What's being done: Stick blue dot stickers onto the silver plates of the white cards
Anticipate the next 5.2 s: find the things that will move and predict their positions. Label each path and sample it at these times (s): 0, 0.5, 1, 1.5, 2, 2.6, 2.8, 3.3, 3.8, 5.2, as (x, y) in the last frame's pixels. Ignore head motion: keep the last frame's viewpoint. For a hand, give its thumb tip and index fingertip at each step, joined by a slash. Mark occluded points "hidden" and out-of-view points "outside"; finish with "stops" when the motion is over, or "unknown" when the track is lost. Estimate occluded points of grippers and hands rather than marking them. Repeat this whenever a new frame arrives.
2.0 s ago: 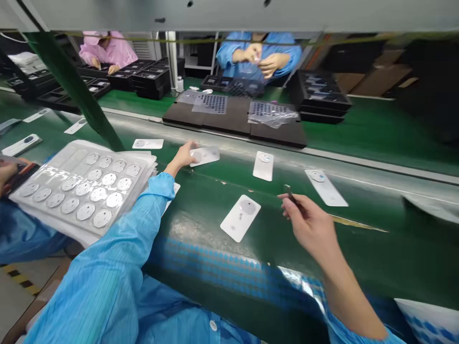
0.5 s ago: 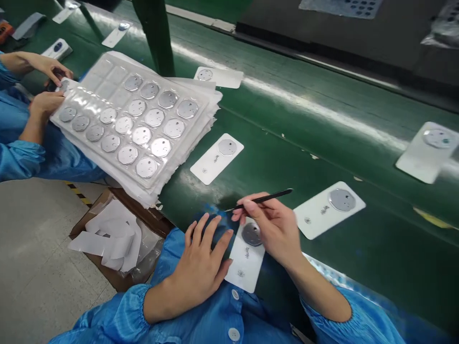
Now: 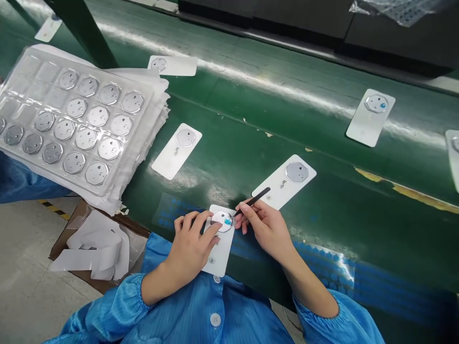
black tweezers: (252, 201) (251, 202) (252, 202) (251, 203) (281, 203) (263, 219) (264, 218) (267, 219) (272, 221) (371, 166)
white card with silver plate: (219, 241) (219, 241) (219, 241) (219, 241) (219, 241) (240, 248) (242, 246) (246, 247) (255, 251) (333, 145)
blue dot sticker: (228, 222) (228, 222) (228, 222) (228, 222) (227, 221) (238, 220) (240, 219) (244, 225) (250, 221) (332, 116)
left hand: (214, 234)/(220, 225) (215, 234)/(220, 224) (215, 234)/(220, 224) (215, 234)/(220, 225) (223, 240)/(224, 210) (243, 228)/(239, 206) (241, 228)/(239, 206) (244, 230)/(241, 209) (251, 228)/(247, 208) (231, 123)/(223, 100)
right hand: (239, 203)/(235, 210) (240, 205)/(235, 212) (241, 205)/(236, 212) (241, 205)/(235, 211) (268, 201)/(258, 210) (248, 226)/(239, 226) (249, 225)/(241, 227) (250, 227)/(245, 229) (252, 227)/(246, 227) (340, 165)/(323, 165)

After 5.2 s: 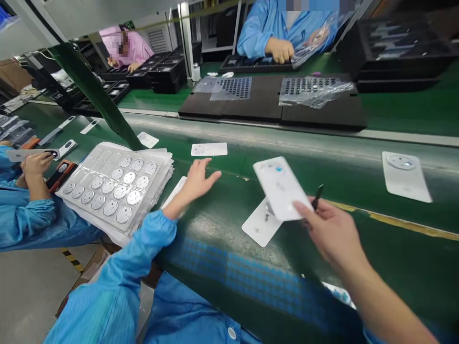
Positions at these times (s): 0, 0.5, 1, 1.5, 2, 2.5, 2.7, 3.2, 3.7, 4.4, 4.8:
black tweezers: (316, 202) (369, 185) (270, 212) (181, 237) (182, 236) (258, 220) (256, 234) stops
white card with silver plate: (282, 188) (317, 176) stops
white card with silver plate: (209, 149) (212, 147) (222, 263) (228, 269) stops
blue dot sticker: (279, 169) hidden hidden hidden hidden (288, 175) (288, 175) (288, 175) hidden hidden hidden
blue dot sticker: hidden hidden hidden hidden hidden (232, 232) (233, 249) stops
left hand: (216, 176)/(210, 162) (207, 152)/(202, 146) (225, 233)/(233, 227) (201, 302)/(191, 264) (200, 305)/(194, 267) (225, 276)/(217, 242) (220, 275)/(223, 248) (223, 266)/(228, 256) stops
right hand: (291, 202)/(290, 202) (353, 190)/(349, 187) unknown

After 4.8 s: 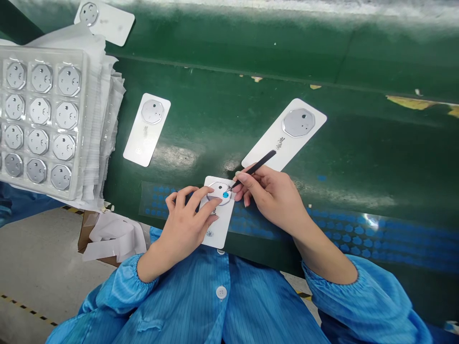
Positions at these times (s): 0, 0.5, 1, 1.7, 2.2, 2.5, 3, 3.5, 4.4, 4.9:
black tweezers: (253, 169) (287, 166) (240, 180) (256, 189) (314, 143) outside (213, 162) (156, 197) (301, 161) (317, 161)
white card with silver plate: (218, 212) (218, 212) (216, 215) (226, 225) (259, 155) outside outside stops
blue dot sticker: (225, 195) (225, 197) (225, 198) (246, 159) (269, 113) outside hidden hidden hidden hidden
left hand: (214, 212)/(219, 201) (209, 216)/(223, 196) (210, 218)/(202, 182) (230, 220)/(212, 201) (179, 169)/(168, 149) (154, 142)/(128, 128) (194, 253)/(187, 221) (198, 260)/(186, 224) (171, 138)/(144, 121) (168, 137)/(140, 115)
right hand: (237, 173)/(235, 182) (268, 165)/(256, 176) (234, 188)/(234, 190) (230, 201)/(228, 201) (279, 154)/(272, 149) outside (197, 165)/(198, 162) (141, 209)/(151, 204) (275, 163)/(271, 158) (287, 161)/(280, 158)

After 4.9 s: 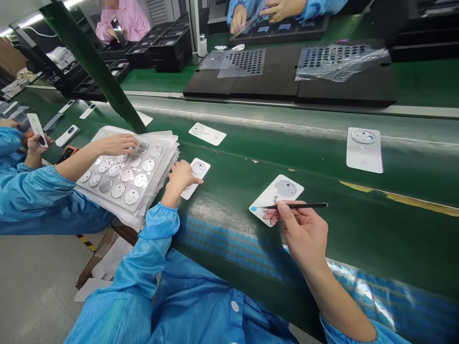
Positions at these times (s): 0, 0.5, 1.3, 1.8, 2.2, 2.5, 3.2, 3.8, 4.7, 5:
black tweezers: (294, 206) (314, 217) (264, 216) (256, 209) (255, 209) (257, 210) (258, 210) (258, 210) (276, 210) (283, 224)
white card with silver plate: (194, 178) (236, 235) (235, 249) stops
blue dot sticker: (253, 208) (265, 223) (242, 235) stops
left hand: (202, 183)/(187, 167) (225, 232)/(226, 207) (229, 247)/(235, 236) (230, 247)/(236, 237) (229, 247)/(236, 236) (229, 248)/(236, 237) (229, 248)/(237, 238) (230, 248)/(236, 238) (227, 250)/(241, 234) (233, 248)/(234, 215)
right hand: (277, 203)/(276, 204) (297, 214)/(289, 217) (251, 214)/(252, 222) (246, 209)/(248, 218) (243, 211)/(246, 219) (245, 210)/(249, 219) (245, 210)/(249, 221) (245, 210)/(249, 220) (263, 209)/(261, 217) (273, 227)/(265, 224)

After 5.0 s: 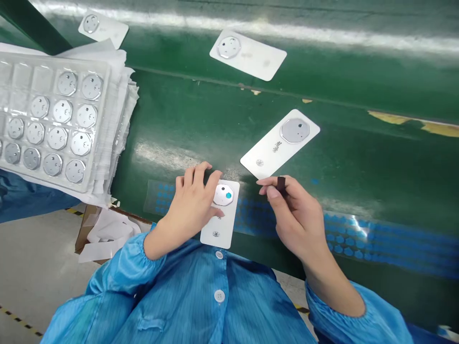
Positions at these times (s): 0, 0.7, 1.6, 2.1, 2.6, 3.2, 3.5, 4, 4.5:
black tweezers: (280, 184) (266, 197) (261, 209) (250, 207) outside (315, 51) (250, 161) (171, 169) (173, 173)
white card with silver plate: (220, 214) (241, 225) (235, 228) (208, 198) (436, 26) outside stops
white card with silver plate: (248, 55) (248, 55) (248, 55) (248, 55) (248, 55) (251, 90) (204, 217) (216, 216) (216, 216)
left hand: (218, 212)/(219, 177) (254, 223)/(241, 195) (238, 199)/(226, 190) (203, 169)/(190, 151) (183, 196)/(177, 178) (190, 208)/(192, 182) (193, 209)/(191, 188) (196, 234)/(179, 204) (191, 234)/(178, 205)
right hand: (268, 189)/(257, 186) (245, 202)/(245, 210) (236, 212)/(225, 204) (228, 208)/(236, 217) (427, 30)/(447, 38) (256, 101)/(276, 100) (221, 176)/(224, 171) (151, 180)/(163, 177) (156, 181)/(164, 180)

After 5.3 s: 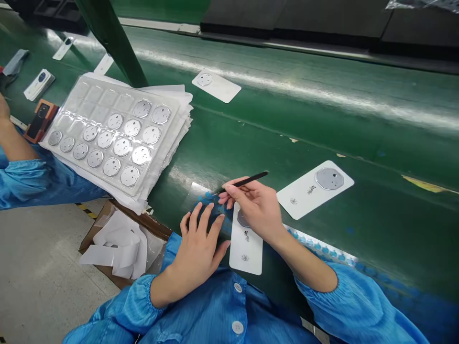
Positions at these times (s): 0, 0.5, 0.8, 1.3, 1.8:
black tweezers: (242, 183) (294, 209) (289, 205) (286, 200) (278, 198)
blue dot sticker: (209, 196) (263, 226) stops
left hand: (225, 239)/(223, 216) (243, 241)/(247, 212) (241, 239)/(248, 212) (238, 237)/(252, 213) (238, 237)/(251, 213)
right hand: (226, 184)/(223, 188) (281, 209)/(275, 217) (276, 205)/(270, 214) (275, 203)/(268, 213) (263, 207)/(267, 215)

